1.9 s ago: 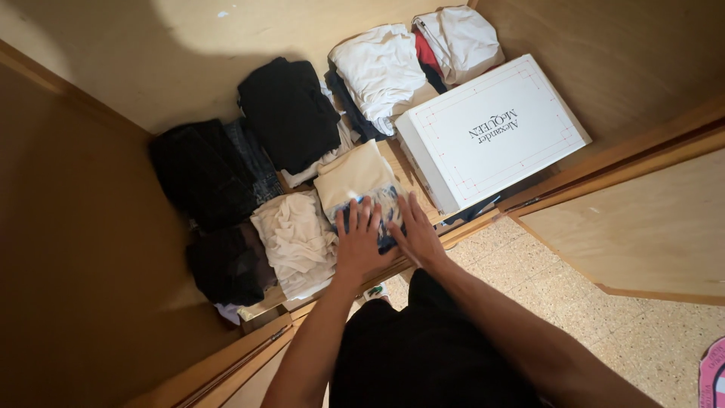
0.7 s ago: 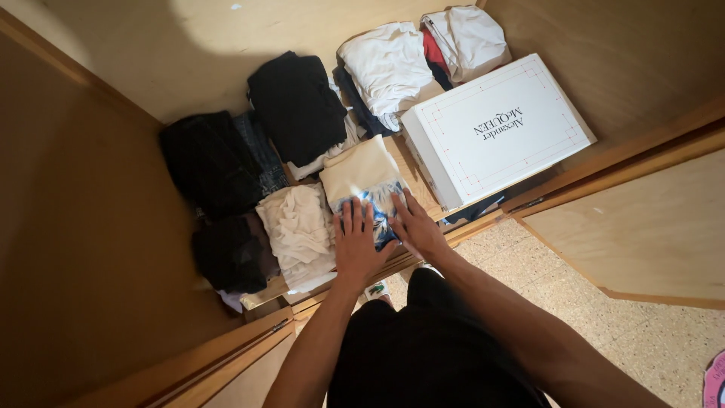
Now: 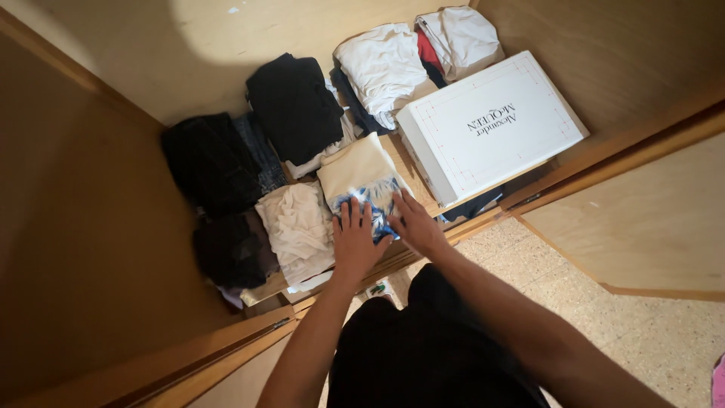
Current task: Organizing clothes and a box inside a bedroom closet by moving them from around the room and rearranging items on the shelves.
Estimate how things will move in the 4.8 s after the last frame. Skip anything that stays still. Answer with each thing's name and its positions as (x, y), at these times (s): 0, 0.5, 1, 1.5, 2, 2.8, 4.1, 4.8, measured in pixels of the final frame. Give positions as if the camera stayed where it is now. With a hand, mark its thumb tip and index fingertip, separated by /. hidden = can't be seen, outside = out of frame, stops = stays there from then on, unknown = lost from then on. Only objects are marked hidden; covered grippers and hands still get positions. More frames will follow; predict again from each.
white Alexander McQueen shoe box: (492, 124) (492, 124) (492, 124) (492, 124) (492, 124) (492, 124) (492, 124) (417, 37)
left hand: (389, 237)/(365, 203) (400, 254)/(390, 240) (484, 350)/(479, 340) (575, 386)/(571, 377) outside/(622, 398) outside (403, 204)/(385, 194) (379, 103)/(356, 101)
right hand: (387, 216)/(396, 192) (453, 255)/(452, 246) (571, 373)/(569, 363) outside outside (637, 406)/(630, 404) (491, 128)/(501, 113) (458, 68)/(484, 43)

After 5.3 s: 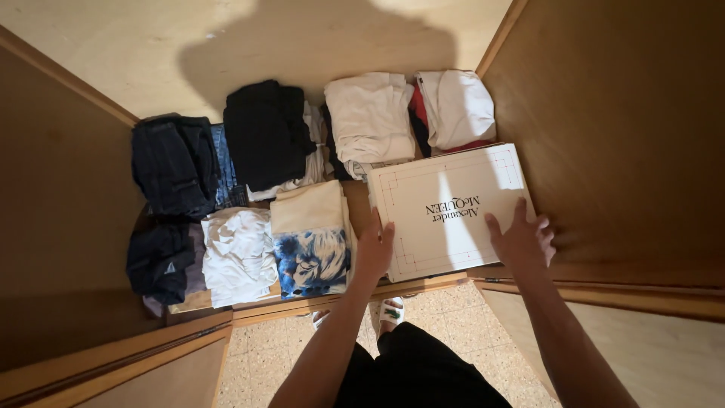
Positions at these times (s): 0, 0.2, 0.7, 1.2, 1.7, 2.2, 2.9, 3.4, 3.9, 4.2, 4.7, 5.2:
white Alexander McQueen shoe box: (452, 211) (454, 220) (458, 216) (457, 209) (467, 211) (461, 202) (460, 224) stops
left hand: (391, 225)/(374, 209) (393, 232)/(375, 215) (398, 220)/(384, 203) (396, 212)/(381, 195) (373, 179)/(390, 145) (377, 156)/(390, 148) (347, 254)/(347, 244) outside outside outside outside outside
right hand: (487, 218)/(525, 200) (490, 227)/(527, 211) (485, 232)/(516, 213) (482, 228)/(512, 208) (468, 223)/(494, 202) (461, 222)/(482, 200) (459, 263)/(467, 251) outside outside outside outside outside

